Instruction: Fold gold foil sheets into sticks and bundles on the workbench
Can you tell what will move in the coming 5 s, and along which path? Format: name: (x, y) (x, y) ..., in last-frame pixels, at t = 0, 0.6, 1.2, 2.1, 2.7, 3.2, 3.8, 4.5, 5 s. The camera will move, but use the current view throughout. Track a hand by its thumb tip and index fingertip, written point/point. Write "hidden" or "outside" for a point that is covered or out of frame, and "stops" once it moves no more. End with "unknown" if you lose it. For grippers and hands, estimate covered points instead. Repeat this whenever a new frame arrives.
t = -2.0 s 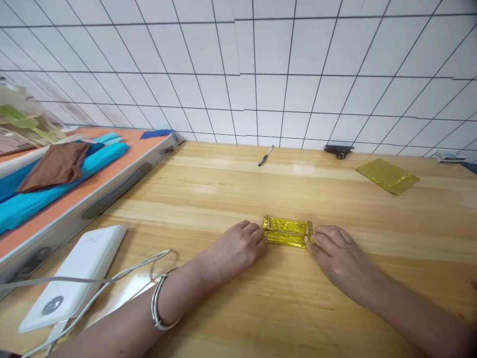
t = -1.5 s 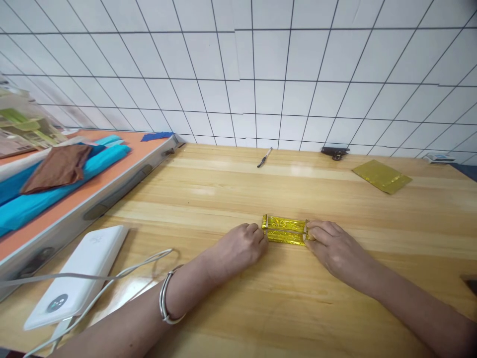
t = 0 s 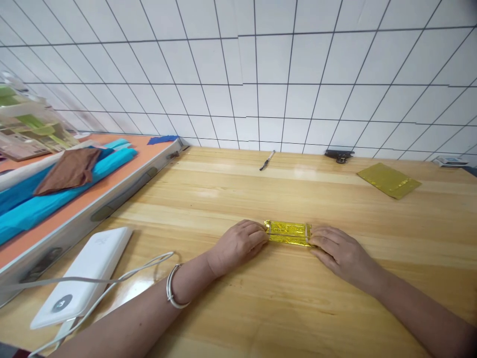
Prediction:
left hand: (266, 242)/(270, 241) (264, 245)/(270, 241) (263, 234)/(266, 233) (265, 227)/(266, 224) (266, 227)/(269, 224) (267, 226)/(265, 228) (268, 228)/(265, 231) (262, 234)/(268, 235) (265, 229)/(269, 230)
right hand: (317, 249)/(310, 243) (318, 249)/(311, 246) (319, 242)/(316, 246) (314, 234)/(311, 237) (313, 232)/(310, 235) (314, 232)/(311, 231) (313, 234)/(311, 231) (315, 234)/(313, 223) (319, 231)/(316, 232)

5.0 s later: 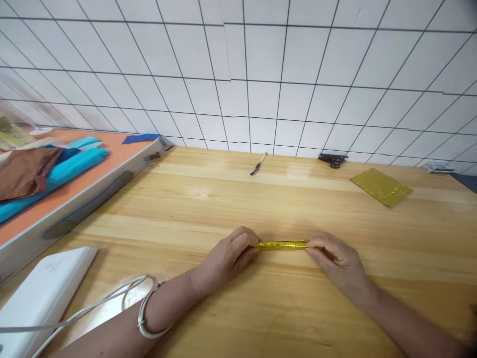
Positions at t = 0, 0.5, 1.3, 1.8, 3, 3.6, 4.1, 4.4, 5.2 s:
folded gold foil strip: (282, 245) (282, 242) (282, 250) (279, 254) (282, 253) stops
left hand: (253, 249)/(258, 250) (251, 245)/(256, 246) (247, 248)/(252, 253) (249, 246)/(250, 254) (253, 256)/(264, 252) (268, 256)/(263, 260) (268, 263)/(269, 262) (249, 258)/(264, 254) (273, 254)/(273, 253)
right hand: (313, 251)/(310, 252) (312, 251)/(309, 252) (310, 258)/(311, 250) (311, 266)/(306, 264) (315, 265)/(304, 265) (314, 261)/(304, 259) (314, 266)/(300, 262) (313, 270)/(301, 263) (309, 283)/(298, 267)

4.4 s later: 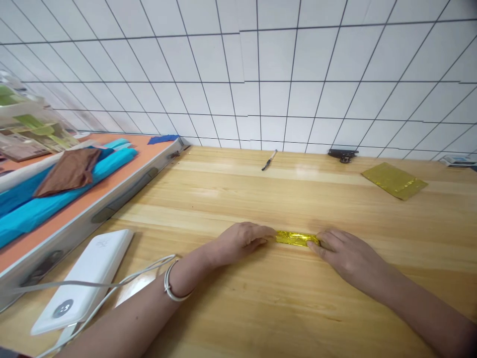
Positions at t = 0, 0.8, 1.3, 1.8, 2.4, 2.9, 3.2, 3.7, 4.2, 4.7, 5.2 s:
left hand: (265, 241)/(278, 237) (286, 239)/(286, 238) (292, 266)/(299, 249) (304, 301)/(303, 249) (298, 294)/(293, 244) (272, 250)/(280, 240) (275, 238)/(276, 237) (276, 239)/(274, 229) (275, 234)/(273, 233) (279, 229)/(277, 227) (278, 230)/(280, 233)
right hand: (324, 254)/(312, 248) (321, 265)/(309, 251) (328, 285)/(315, 253) (310, 272)/(301, 240) (296, 276)/(293, 239) (314, 274)/(303, 242) (322, 270)/(306, 247) (314, 244)/(312, 235) (317, 245)/(321, 244) (322, 241)/(325, 248) (321, 244)/(327, 251)

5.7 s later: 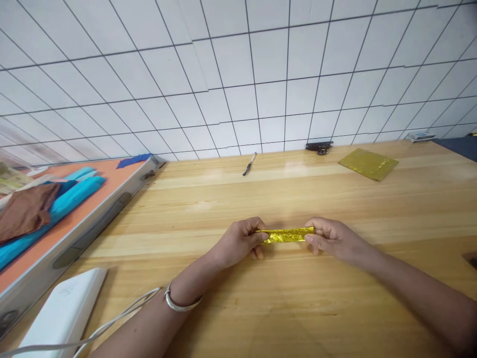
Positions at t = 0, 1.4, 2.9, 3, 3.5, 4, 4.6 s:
folded gold foil strip: (285, 236) (292, 258) (292, 260) (292, 258) (288, 244) (286, 240) (285, 233)
left hand: (270, 235)/(265, 238) (287, 257)/(281, 268) (285, 253)/(284, 263) (282, 249)/(280, 260) (273, 237)/(272, 245) (269, 232)/(274, 236) (266, 226)/(266, 230)
right hand: (307, 238)/(306, 240) (297, 253)/(298, 267) (296, 255)/(309, 265) (297, 252)/(311, 263) (302, 240)/(307, 251) (306, 236)/(301, 241) (309, 231)/(300, 226)

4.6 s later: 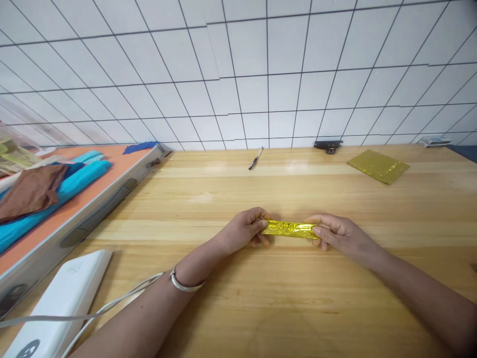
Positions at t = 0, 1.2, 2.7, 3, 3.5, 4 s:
folded gold foil strip: (290, 230) (294, 217) (290, 229) stops
left hand: (272, 222)/(271, 225) (266, 223)/(271, 217) (272, 229)/(272, 232) (268, 231)/(270, 235) (271, 235)/(271, 240) (275, 233)/(280, 233)
right hand: (316, 230)/(306, 224) (321, 226)/(312, 214) (314, 233)/(305, 230) (313, 233)/(309, 235) (307, 235)/(301, 230) (303, 233)/(296, 234)

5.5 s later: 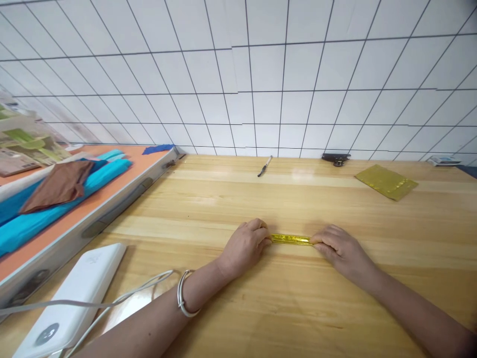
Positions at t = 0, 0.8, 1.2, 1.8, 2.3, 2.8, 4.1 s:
left hand: (268, 238)/(270, 241) (262, 241)/(266, 244) (267, 241)/(267, 244) (274, 244)/(275, 244) (279, 258)/(287, 251) (275, 268)/(281, 261) (268, 271)/(279, 260)
right hand: (319, 244)/(313, 245) (319, 246)/(312, 246) (316, 246)/(312, 248) (314, 248)/(308, 250) (310, 258)/(295, 249) (320, 267)/(301, 251) (339, 266)/(315, 256)

